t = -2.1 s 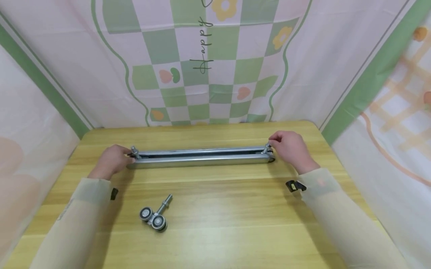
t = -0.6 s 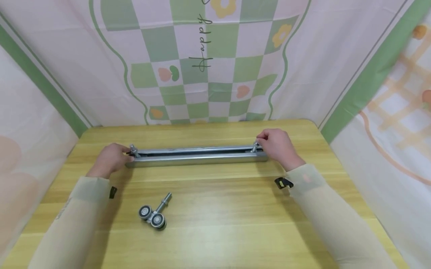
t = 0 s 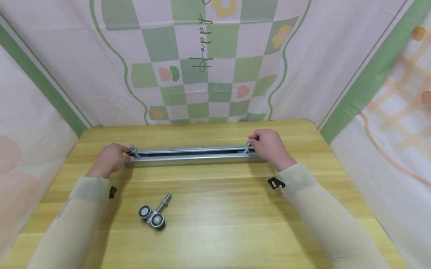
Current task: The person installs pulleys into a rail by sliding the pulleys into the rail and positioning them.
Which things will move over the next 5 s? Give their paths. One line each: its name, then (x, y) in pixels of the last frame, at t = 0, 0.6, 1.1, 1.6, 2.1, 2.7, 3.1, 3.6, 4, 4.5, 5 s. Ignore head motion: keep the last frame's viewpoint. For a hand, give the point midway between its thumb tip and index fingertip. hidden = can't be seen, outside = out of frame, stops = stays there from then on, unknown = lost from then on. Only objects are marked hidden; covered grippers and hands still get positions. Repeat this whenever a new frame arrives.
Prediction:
metal four-wheel pulley with bolt: (247, 149) (238, 150) (230, 151) (225, 151) (225, 151) (218, 150) (213, 151) (204, 151) (194, 151) (186, 152) (178, 152)
right hand: (258, 140) (249, 141) (240, 142) (234, 142) (234, 142) (226, 143) (220, 142) (211, 144) (204, 147) (195, 146) (188, 148)

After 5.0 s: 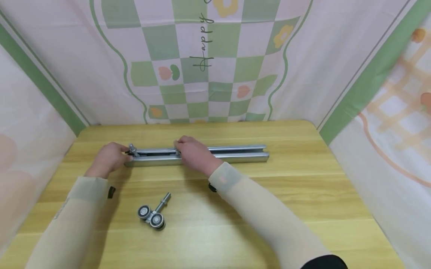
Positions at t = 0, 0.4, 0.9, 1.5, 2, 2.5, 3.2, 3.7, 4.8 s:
metal four-wheel pulley with bolt: (178, 152) (171, 152) (163, 152) (156, 152) stops
metal four-wheel pulley with bolt: (153, 214) (153, 214) (153, 214) (153, 214) (153, 214) (153, 214) (153, 213) (159, 216) (174, 217)
right hand: (188, 148) (181, 149) (174, 149) (168, 149) (177, 160) (175, 205) (175, 205) (176, 207) (183, 203)

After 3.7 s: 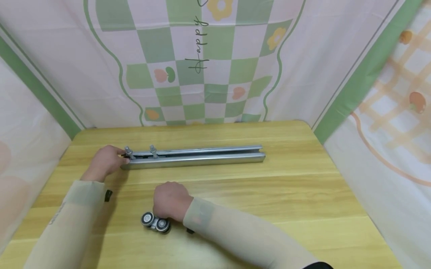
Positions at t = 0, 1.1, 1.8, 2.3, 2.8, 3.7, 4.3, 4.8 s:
metal four-wheel pulley with bolt: (156, 219) (172, 219) (183, 210) (196, 198) (205, 196) (212, 192) (215, 204) (215, 204)
right hand: (173, 209) (180, 205) (186, 193) (198, 179) (211, 177) (224, 186) (225, 198) (226, 197)

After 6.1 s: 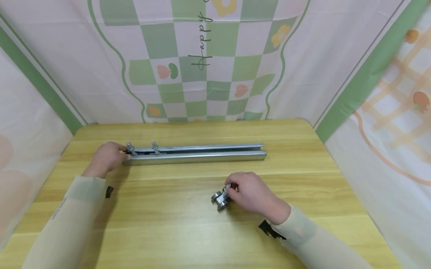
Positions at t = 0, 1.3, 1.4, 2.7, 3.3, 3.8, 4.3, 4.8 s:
metal four-wheel pulley with bolt: (222, 197) (242, 183) (243, 183) (252, 176) (252, 177) (253, 177) (257, 177) (267, 170)
right hand: (235, 188) (255, 174) (255, 174) (266, 168) (264, 167) (265, 168) (269, 165) (281, 158)

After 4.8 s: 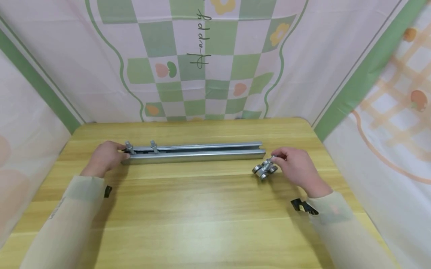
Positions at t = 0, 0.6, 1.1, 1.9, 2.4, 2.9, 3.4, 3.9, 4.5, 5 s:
metal four-wheel pulley with bolt: (265, 169) (282, 165) (285, 164) (287, 156) (285, 151) (282, 150) (278, 151) (277, 150) (272, 149) (272, 150)
right hand: (280, 157) (298, 153) (299, 154) (304, 144) (300, 141) (298, 139) (293, 140) (291, 139) (286, 138) (285, 139)

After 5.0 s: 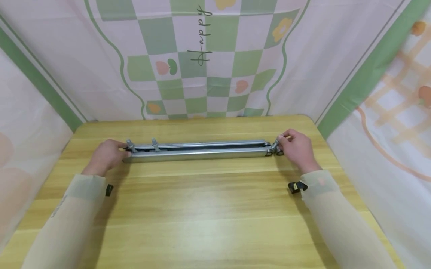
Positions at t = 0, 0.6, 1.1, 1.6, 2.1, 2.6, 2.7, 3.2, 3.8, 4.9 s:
metal four-wheel pulley with bolt: (274, 148) (273, 148) (269, 147) (268, 147) (266, 146) (262, 146) (261, 145) (251, 145) (243, 145) (226, 145)
right hand: (288, 138) (286, 137) (281, 137) (281, 135) (279, 135) (274, 135) (273, 135) (263, 136) (254, 135) (236, 138)

